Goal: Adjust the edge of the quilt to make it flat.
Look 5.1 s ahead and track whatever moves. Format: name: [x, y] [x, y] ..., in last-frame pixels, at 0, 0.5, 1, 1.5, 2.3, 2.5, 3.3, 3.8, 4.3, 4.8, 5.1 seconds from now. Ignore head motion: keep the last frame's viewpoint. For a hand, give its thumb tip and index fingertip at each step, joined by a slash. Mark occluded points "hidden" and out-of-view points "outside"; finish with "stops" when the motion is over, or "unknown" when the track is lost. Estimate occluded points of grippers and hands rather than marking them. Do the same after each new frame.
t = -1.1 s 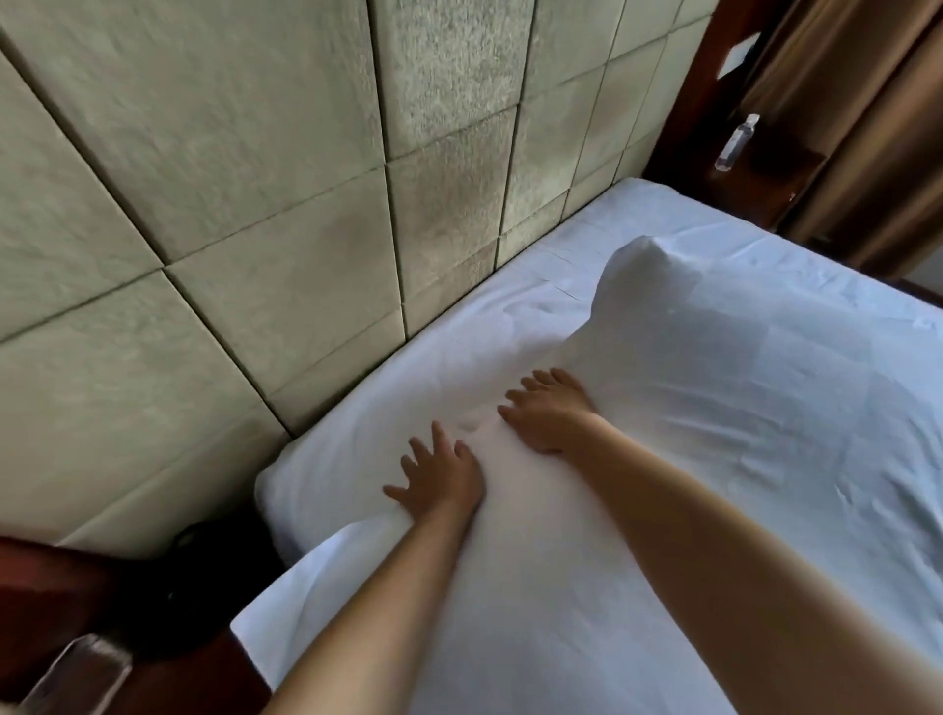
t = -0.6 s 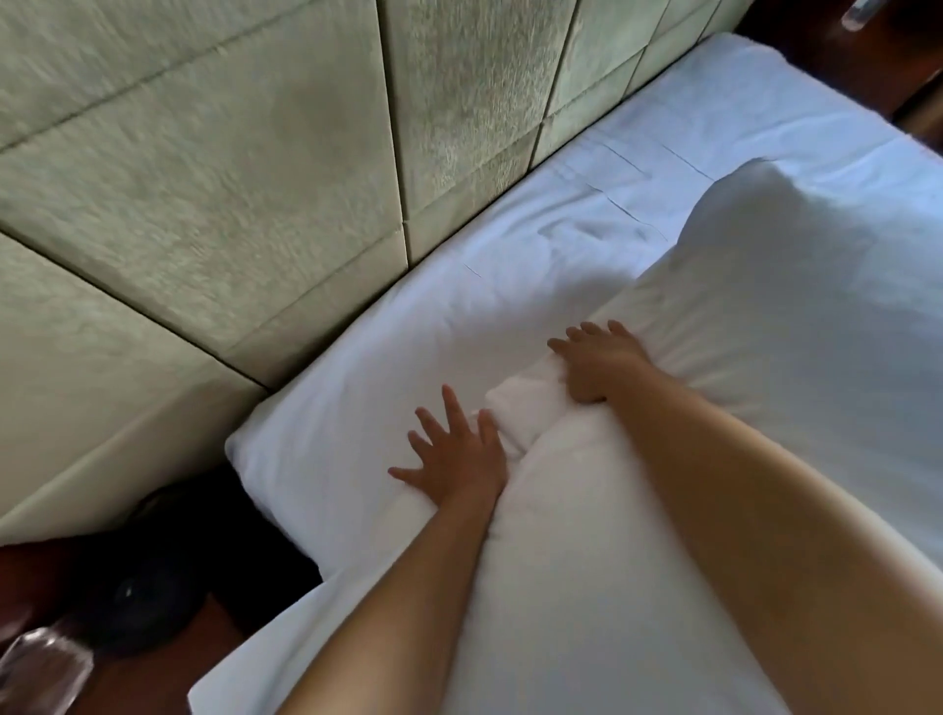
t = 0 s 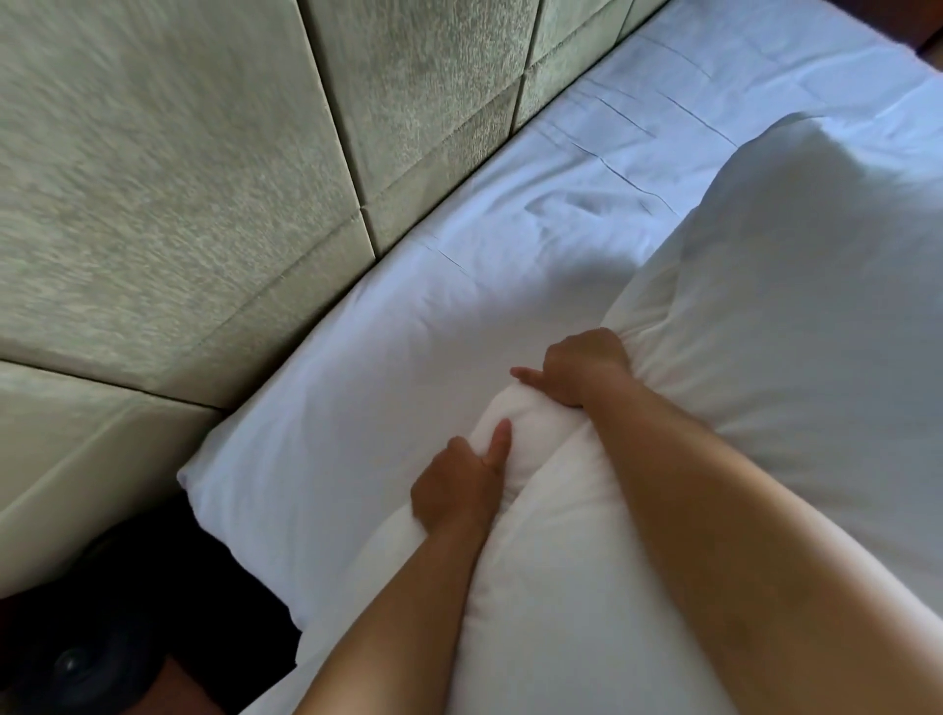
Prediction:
white checkered pillow: [751, 457] [715, 407] [538, 301] [536, 343] outside outside outside outside hidden hidden outside
folded white quilt: [530, 431] [499, 327] [372, 220] [480, 308] [688, 475] stops
left hand: [503, 422]/[468, 459] [435, 300]/[396, 353] [309, 189]/[276, 198] [242, 188]/[267, 204] outside outside outside outside outside outside outside
right hand: [515, 368]/[558, 364] [452, 215]/[511, 231] [369, 147]/[380, 138] [438, 115]/[461, 102] outside outside outside outside outside outside outside

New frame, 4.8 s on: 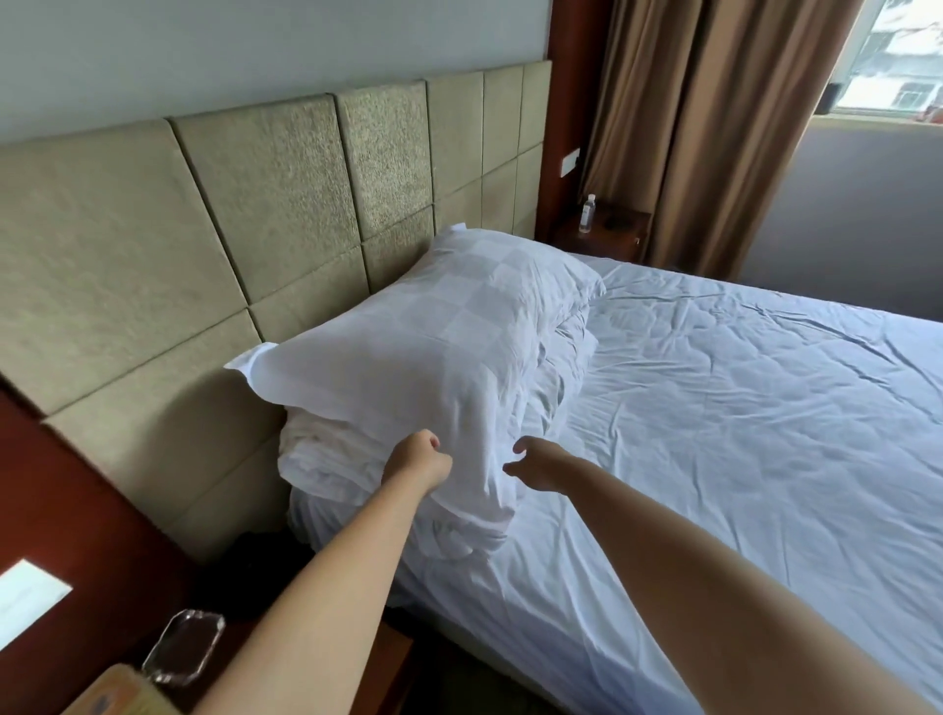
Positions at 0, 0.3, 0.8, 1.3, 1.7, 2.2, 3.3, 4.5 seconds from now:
white checkered pillow: [435, 339] [454, 330] [474, 316] [465, 324] [462, 337] [455, 337] [428, 414] [428, 414]
folded white quilt: [548, 395] [548, 395] [550, 376] [544, 383] [543, 398] [540, 397] [506, 449] [505, 440]
left hand: [441, 458]/[437, 444] [485, 436]/[485, 418] [537, 427]/[513, 390] [514, 421]/[511, 415] [518, 466]/[518, 443] [510, 475]/[510, 451] [459, 531]/[461, 536] [455, 544]/[453, 547]
right hand: [505, 464]/[518, 447] [528, 443]/[531, 435] [551, 390]/[547, 399] [537, 373]/[539, 379] [529, 403]/[531, 424] [518, 427]/[523, 454] [480, 567]/[484, 582] [500, 528]/[504, 550]

